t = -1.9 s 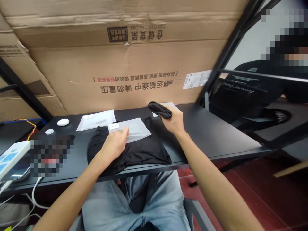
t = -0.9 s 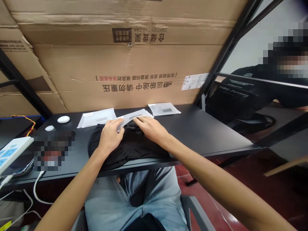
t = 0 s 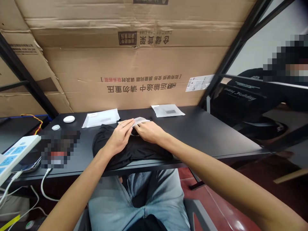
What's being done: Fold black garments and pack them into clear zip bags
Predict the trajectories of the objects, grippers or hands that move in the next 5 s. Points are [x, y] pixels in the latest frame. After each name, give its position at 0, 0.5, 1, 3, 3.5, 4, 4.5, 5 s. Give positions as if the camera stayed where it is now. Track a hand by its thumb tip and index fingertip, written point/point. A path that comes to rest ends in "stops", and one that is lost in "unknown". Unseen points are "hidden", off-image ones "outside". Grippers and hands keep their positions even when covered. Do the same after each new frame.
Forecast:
black garment: [133, 151] [133, 151] [133, 151] [133, 151] [133, 151] [133, 151] [133, 151] [133, 140]
clear zip bag: [135, 122] [136, 126] [138, 129] [136, 128] [137, 130] [139, 116] [168, 108] [168, 108]
left hand: [131, 128]/[137, 121] [122, 130]/[119, 131] [124, 135]/[120, 142] [122, 135]/[116, 142] [120, 137]/[115, 143] unknown
right hand: [139, 129]/[135, 124] [139, 132]/[134, 131] [146, 143]/[141, 141] [136, 136]/[137, 140] [157, 134]/[156, 134] [151, 118]/[145, 114] [172, 117]/[166, 108] [149, 118]/[146, 116]

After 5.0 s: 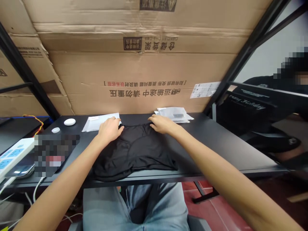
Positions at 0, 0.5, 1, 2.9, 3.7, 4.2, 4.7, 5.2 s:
black garment: [134, 151] [135, 152] [134, 153] [125, 145] [138, 140] [141, 142] [141, 142] [163, 140]
clear zip bag: [100, 121] [100, 121] [100, 121] [100, 121] [100, 121] [100, 121] [100, 121] [107, 121]
left hand: [123, 127]/[121, 124] [121, 137]/[123, 133] [103, 175]/[112, 162] unknown
right hand: [152, 124]/[149, 122] [156, 135]/[156, 133] [170, 168]/[163, 159] [122, 162]/[119, 152] [141, 155]/[136, 145] [150, 149]/[143, 138] [149, 152]/[144, 145] [164, 148]/[161, 131]

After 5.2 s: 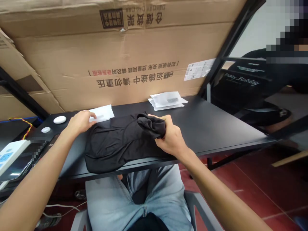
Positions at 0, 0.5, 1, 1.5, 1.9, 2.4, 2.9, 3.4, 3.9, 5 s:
black garment: [152, 126] [178, 118] [130, 148] [132, 138] [128, 135] [127, 139] hidden hidden hidden hidden
clear zip bag: [99, 114] [133, 134] [134, 127] [134, 120] [129, 122] [126, 130] [126, 131] [122, 130] [124, 132] [167, 97]
left hand: [96, 119]/[95, 118] [128, 141]/[127, 141] [125, 143]/[127, 142] [120, 131]/[126, 124] [119, 133]/[126, 121] [113, 134]/[109, 125] [111, 138]/[104, 148] [109, 134]/[99, 146] [107, 131]/[102, 146] [114, 143]/[117, 135]
right hand: [158, 134]/[153, 118] [171, 120]/[170, 111] [141, 144]/[126, 143] [146, 132]/[135, 127] [134, 136]/[127, 129] [131, 146]/[123, 144] [114, 149]/[110, 147] [119, 140]/[118, 140] [139, 139]/[133, 127] unknown

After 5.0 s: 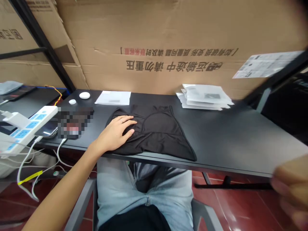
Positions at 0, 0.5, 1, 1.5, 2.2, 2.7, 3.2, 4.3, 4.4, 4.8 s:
black garment: [149, 132] [149, 132] [149, 132] [147, 129] [148, 134] [149, 127] [144, 128] [152, 128] [152, 128] [144, 127]
left hand: [133, 129]/[137, 122] [133, 129]/[136, 122] [133, 125]/[136, 118] [133, 105]/[134, 104] [117, 155]/[125, 140] [119, 120]/[116, 120] [116, 123]/[109, 125] [132, 123]/[124, 133] [134, 125]/[125, 134] [138, 121]/[135, 124]

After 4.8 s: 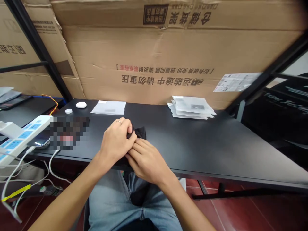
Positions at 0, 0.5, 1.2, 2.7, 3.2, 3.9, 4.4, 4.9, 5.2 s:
black garment: [137, 136] [133, 136] [146, 142] [137, 159] [138, 166] [142, 147] [147, 137] [145, 136] [144, 133]
clear zip bag: [109, 108] [109, 108] [109, 108] [143, 130] [145, 131] [142, 127] [143, 124] stops
left hand: [131, 130]/[128, 134] [130, 130]/[122, 134] [144, 131]/[143, 129] [133, 143]/[135, 142] [136, 148]/[138, 142] [132, 138]/[136, 133] [137, 132]/[141, 131] [139, 130]/[142, 130] [134, 129]/[137, 129]
right hand: [129, 155]/[126, 151] [152, 150]/[142, 137] [163, 151]/[153, 149] [142, 162]/[131, 149] [144, 156]/[130, 153] [152, 144]/[142, 137] [159, 136]/[151, 129] [157, 136]/[146, 126] [156, 137]/[153, 136]

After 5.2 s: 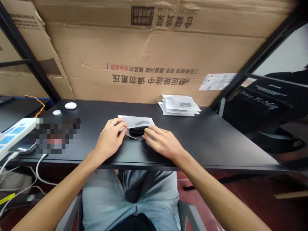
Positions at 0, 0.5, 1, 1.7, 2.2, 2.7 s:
clear zip bag: [136, 123] [135, 124] [137, 127] [123, 126] [139, 121] [180, 98]
left hand: [126, 128]/[129, 128] [120, 129]/[117, 131] [117, 135]/[110, 139] [101, 123]/[89, 132] [131, 125]/[130, 138] [118, 135]/[119, 125]
right hand: [147, 135]/[144, 134] [139, 136]/[143, 135] [117, 138]/[121, 137] [145, 139]/[148, 141] [148, 128]/[141, 116] [174, 105]/[173, 97]

